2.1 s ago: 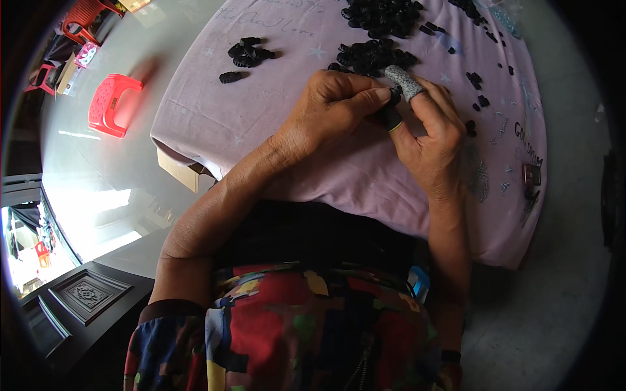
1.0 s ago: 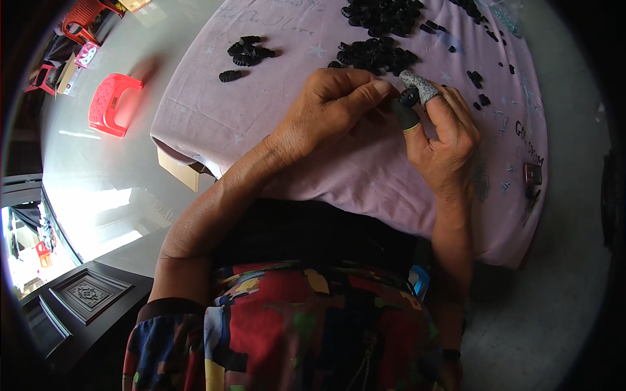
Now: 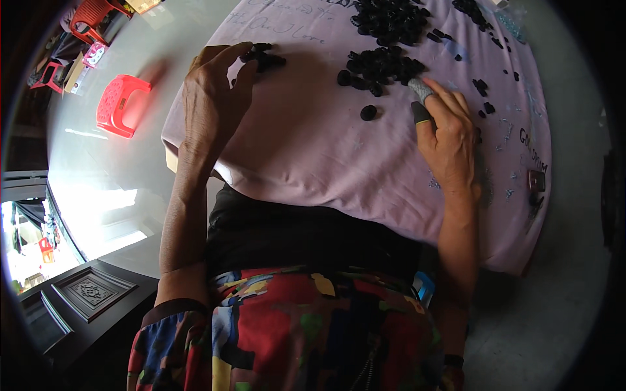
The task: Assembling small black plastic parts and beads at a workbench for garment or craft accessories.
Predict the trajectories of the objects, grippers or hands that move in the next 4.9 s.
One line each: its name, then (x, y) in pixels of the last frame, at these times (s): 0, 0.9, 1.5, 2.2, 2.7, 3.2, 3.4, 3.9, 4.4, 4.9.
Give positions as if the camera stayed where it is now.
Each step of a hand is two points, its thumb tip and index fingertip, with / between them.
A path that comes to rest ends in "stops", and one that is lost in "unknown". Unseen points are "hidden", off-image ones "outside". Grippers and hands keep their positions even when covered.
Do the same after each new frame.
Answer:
black ribbed plastic clip: (327, 79) (250, 72) stops
black ribbed plastic clip: (369, 112) (369, 112) (369, 112) (369, 112) (369, 112) (369, 112) (369, 112) (370, 107) (370, 102) (399, 114)
tiny metal spring: hidden hidden hidden hidden hidden hidden (444, 133) (424, 98) (414, 105) (413, 106)
left hand: (253, 62)/(253, 48) (398, 94)/(401, 86) (376, 92)/(387, 81) (432, 159)/(434, 153) (433, 161)/(433, 152) (433, 153)/(435, 142) (431, 140)/(433, 128) (418, 104)/(413, 94) (365, 108)/(369, 91) (393, 114)/(402, 109)
right hand: (426, 110)/(424, 94) (452, 102)/(452, 95) (452, 104)/(458, 109) (461, 100)/(464, 106) (460, 100)/(465, 110) (460, 100)/(464, 111) (457, 102)/(461, 108) (434, 106)/(431, 96) (430, 113)/(424, 97) (428, 108)/(425, 95)

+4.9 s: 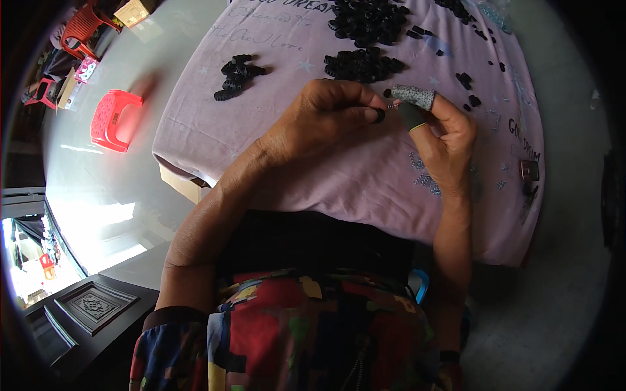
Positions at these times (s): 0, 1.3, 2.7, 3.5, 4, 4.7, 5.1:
black ribbed plastic clip: (378, 115) (362, 93) (372, 109) (375, 112) stops
left hand: (373, 115)/(382, 110) (360, 93)/(364, 91) (371, 107)/(380, 103) (370, 114)/(376, 105) (369, 116)/(375, 112) stops
right hand: (408, 106)/(403, 94) (388, 116)/(385, 103) (397, 112)/(389, 100) (395, 114)/(387, 105) (392, 116)/(384, 106) (386, 120)/(378, 112) (388, 118)/(380, 110)

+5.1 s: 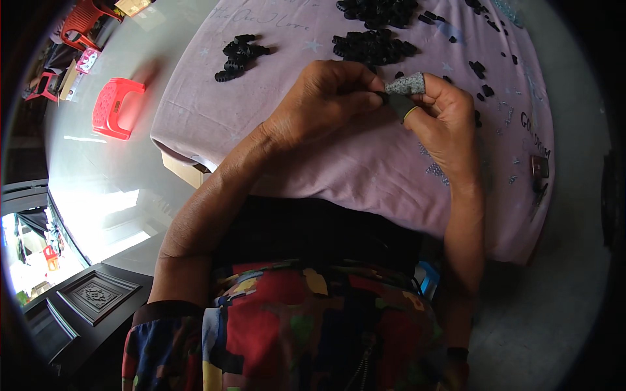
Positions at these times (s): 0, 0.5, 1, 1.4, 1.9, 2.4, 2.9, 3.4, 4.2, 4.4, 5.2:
black ribbed plastic clip: (383, 98) (385, 101) (378, 94) (385, 90) (386, 93) (384, 100) (382, 87) (385, 79) (394, 84) (393, 83) (401, 85)
left hand: (377, 100)/(382, 94) (379, 103)/(383, 100) (373, 98)/(378, 90) (381, 89)/(387, 85) (380, 91)/(388, 89) (380, 100)/(383, 95) (378, 88)/(385, 83) (376, 79)/(386, 80) (386, 86)/(395, 92) (386, 85)/(396, 90) (374, 63)/(391, 78)
right hand: (400, 102)/(392, 93) (403, 104)/(392, 94) (397, 99)/(391, 93) (404, 93)/(392, 83) (408, 96)/(395, 85) (402, 104)/(392, 99) (397, 90)/(393, 79) (388, 93)/(389, 77) (395, 98)/(396, 75) (398, 96)/(397, 75) (402, 91)/(410, 77)

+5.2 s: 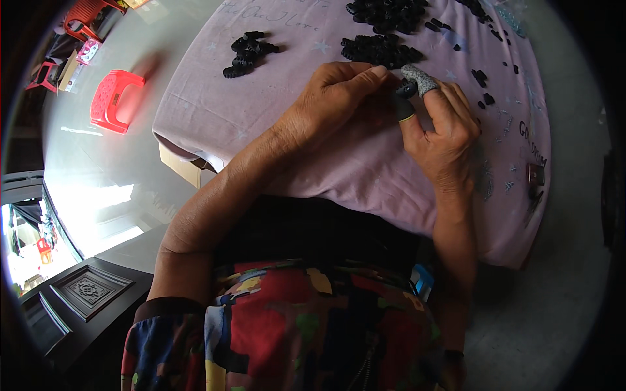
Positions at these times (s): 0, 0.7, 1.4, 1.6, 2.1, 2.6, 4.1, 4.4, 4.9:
black ribbed plastic clip: (407, 90) (294, 42) (258, 57) stops
tiny metal spring: hidden hidden hidden hidden hidden hidden (410, 155) (413, 143) (410, 131)
left hand: (383, 66)/(397, 83) (290, 54)/(291, 45) (339, 128)/(350, 99) (362, 215)/(399, 182) (348, 221)/(379, 207) (346, 225)/(366, 215) (405, 158)/(401, 161) (387, 125)/(390, 121) (373, 83)/(379, 74)
right hand: (407, 95)/(417, 82) (411, 93)/(420, 83) (463, 113)/(465, 112) (446, 148)/(451, 142) (453, 169)/(463, 161) (442, 169)/(444, 162) (416, 165)/(420, 148) (420, 153)/(422, 140) (418, 141)/(419, 131)

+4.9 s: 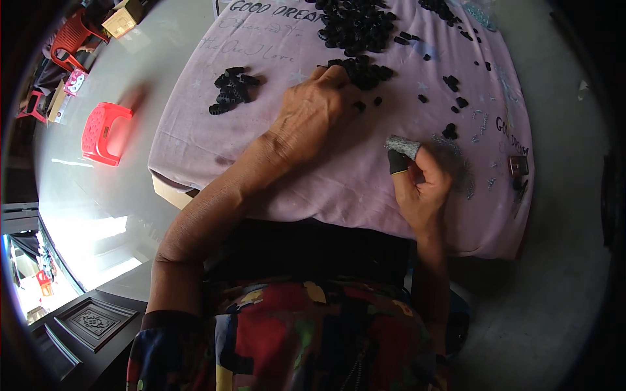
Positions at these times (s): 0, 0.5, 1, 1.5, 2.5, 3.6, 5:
small black plastic insert: (378, 101) (378, 101) (378, 101) (378, 101) (368, 139) hidden hidden
black ribbed plastic clip: (358, 106) (371, 152) (366, 155) (357, 146) (359, 141) (361, 144) (363, 146)
left hand: (348, 106)/(353, 97) (362, 162)/(372, 147) (360, 166)/(369, 149) (352, 159)/(362, 140) (356, 152)/(364, 140) stops
right hand: (396, 155)/(395, 146) (395, 162)/(393, 148) (394, 164)/(388, 146) (398, 120)/(401, 112) (373, 142)/(372, 126) (379, 148)/(376, 131) (380, 154)/(375, 141)

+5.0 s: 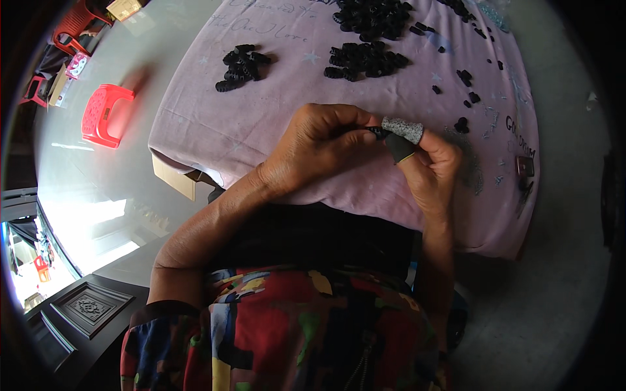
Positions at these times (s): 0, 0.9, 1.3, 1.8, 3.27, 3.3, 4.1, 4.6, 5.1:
black ribbed plastic clip: (377, 132) (377, 139) (375, 138) (371, 134) (374, 117) (373, 117) (379, 117) stops
left hand: (370, 138)/(376, 128) (369, 146)/(374, 134) (367, 144)/(372, 132) (363, 139)/(367, 126) (368, 122)/(378, 119) (368, 122)/(378, 119) (374, 122)/(382, 123) (374, 117)/(382, 118) (373, 115)/(385, 122)
right hand: (393, 141)/(390, 127) (392, 146)/(388, 131) (388, 142)/(385, 133) (390, 137)/(386, 132) (384, 130)/(386, 115) (383, 132)/(386, 114) (382, 130)/(386, 103) (393, 125)/(385, 100) (386, 125)/(386, 104)

